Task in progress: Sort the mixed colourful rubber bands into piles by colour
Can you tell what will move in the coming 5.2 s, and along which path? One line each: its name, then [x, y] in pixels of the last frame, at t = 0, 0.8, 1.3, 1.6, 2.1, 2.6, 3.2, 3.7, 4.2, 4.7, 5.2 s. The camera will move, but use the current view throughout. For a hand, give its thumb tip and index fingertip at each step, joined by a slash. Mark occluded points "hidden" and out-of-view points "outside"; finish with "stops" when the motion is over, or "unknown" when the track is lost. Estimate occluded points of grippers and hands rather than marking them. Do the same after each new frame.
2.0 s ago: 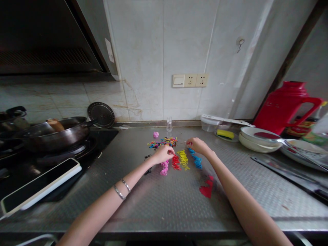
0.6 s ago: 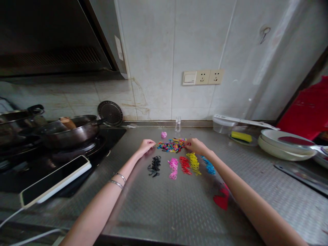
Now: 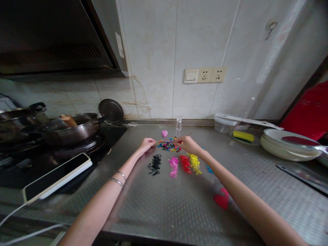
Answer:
yellow rubber band: hidden hidden hidden hidden hidden [168, 139] [173, 138] [196, 150] [199, 150] hidden hidden
blue rubber band: hidden [168, 145] [194, 137] [198, 138] hidden hidden hidden hidden hidden hidden hidden
left hand: [156, 143]/[157, 144] [157, 143]/[158, 144] [167, 148]/[168, 147] [168, 150]/[169, 149] [166, 148]/[168, 149] [169, 140]/[170, 140] [174, 139]/[174, 139] [195, 149]/[196, 151] [197, 150]/[199, 149] [165, 139]/[166, 138] [165, 140]/[167, 140]
right hand: [176, 144]/[175, 144] [170, 146]/[167, 146] [195, 138]/[193, 138] [200, 138]/[198, 139] [202, 138]/[200, 139] [199, 138]/[196, 138] [181, 144]/[177, 140] [200, 132]/[197, 131] [200, 133]/[197, 133] [191, 145]/[187, 146] [188, 146]/[183, 146]

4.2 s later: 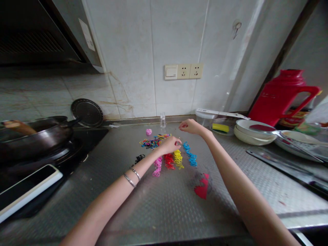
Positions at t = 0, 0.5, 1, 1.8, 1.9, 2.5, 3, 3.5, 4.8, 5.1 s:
pink rubber band: hidden hidden hidden hidden hidden hidden hidden [154, 148] [155, 156] hidden
left hand: [180, 146]/[181, 144] [148, 138]/[149, 138] [149, 140]/[150, 139] [149, 140]/[151, 139] [149, 141]/[151, 140] [152, 151]/[152, 150] [153, 149]/[154, 150] [153, 150]/[154, 151] [155, 157]/[156, 157] [156, 154]/[158, 155]
right hand: [182, 129]/[179, 129] [174, 142]/[170, 143] [171, 143]/[167, 143] [172, 140]/[169, 140] [171, 142]/[168, 141] [173, 147]/[168, 148] [170, 143]/[167, 145] [162, 149]/[161, 149] [161, 149]/[159, 149] [163, 145]/[161, 146]

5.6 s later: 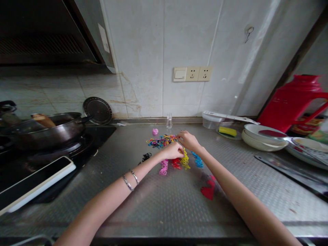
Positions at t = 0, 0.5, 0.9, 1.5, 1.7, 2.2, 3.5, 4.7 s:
blue rubber band: hidden hidden hidden [169, 142] [169, 142] [187, 138] hidden hidden
left hand: [183, 156]/[184, 156] [162, 147]/[162, 147] [166, 148]/[166, 148] [166, 141]/[166, 142] [166, 142]/[165, 142] [176, 146]/[176, 147] [147, 138]/[147, 138] [150, 141]/[151, 142]
right hand: [178, 138]/[177, 138] [177, 142]/[175, 143] [176, 143]/[175, 144] [170, 144]/[169, 143] [170, 143]/[170, 145] [188, 138]/[188, 138] [178, 143]/[177, 143] [169, 149]/[167, 151]

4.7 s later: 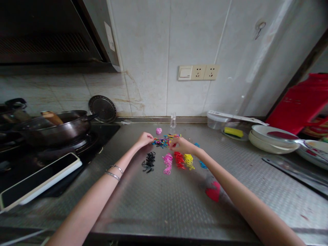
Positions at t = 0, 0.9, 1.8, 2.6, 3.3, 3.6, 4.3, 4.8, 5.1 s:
left hand: [154, 140]/[154, 141] [162, 146]/[163, 147] [189, 142]/[189, 144] [152, 135]/[152, 137] [150, 135]/[151, 137] [154, 135]/[155, 137] [171, 149]/[172, 150] [169, 148]/[171, 149] [164, 145]/[165, 146]
right hand: [172, 149]/[171, 150] [186, 136]/[184, 138] [192, 133]/[190, 134] [182, 143]/[180, 143] [182, 142]/[181, 142] [181, 144]/[180, 145] stops

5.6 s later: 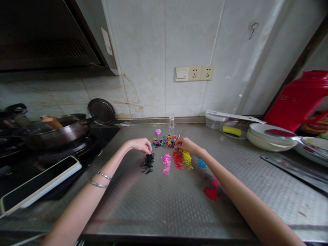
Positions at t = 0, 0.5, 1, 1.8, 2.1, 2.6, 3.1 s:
left hand: [149, 154]/[150, 154] [152, 146]/[153, 147] [153, 146]/[154, 147] [172, 148]/[173, 149] [172, 147]/[172, 148] [172, 150]/[174, 151] [164, 142]/[165, 142]
right hand: [179, 146]/[175, 147] [181, 145]/[176, 144] [180, 146]/[176, 146] [187, 145]/[183, 145] [187, 146]/[183, 147] [186, 144]/[183, 146] [176, 145]/[176, 145]

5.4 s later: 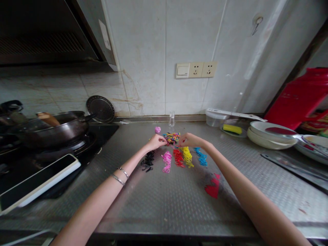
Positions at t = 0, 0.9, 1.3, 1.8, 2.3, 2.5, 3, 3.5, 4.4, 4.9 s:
blue rubber band: [167, 143] [195, 142] hidden hidden hidden hidden hidden hidden hidden hidden
pink rubber band: hidden hidden hidden hidden [172, 144] [172, 145] [167, 151] hidden hidden hidden
left hand: [167, 143]/[168, 144] [195, 141]/[195, 140] [178, 139]/[179, 140] [170, 146]/[173, 147] [170, 146]/[173, 147] [170, 146]/[172, 147] [165, 150]/[167, 151] [164, 143]/[163, 146] [155, 139]/[155, 142] [157, 139]/[158, 142]

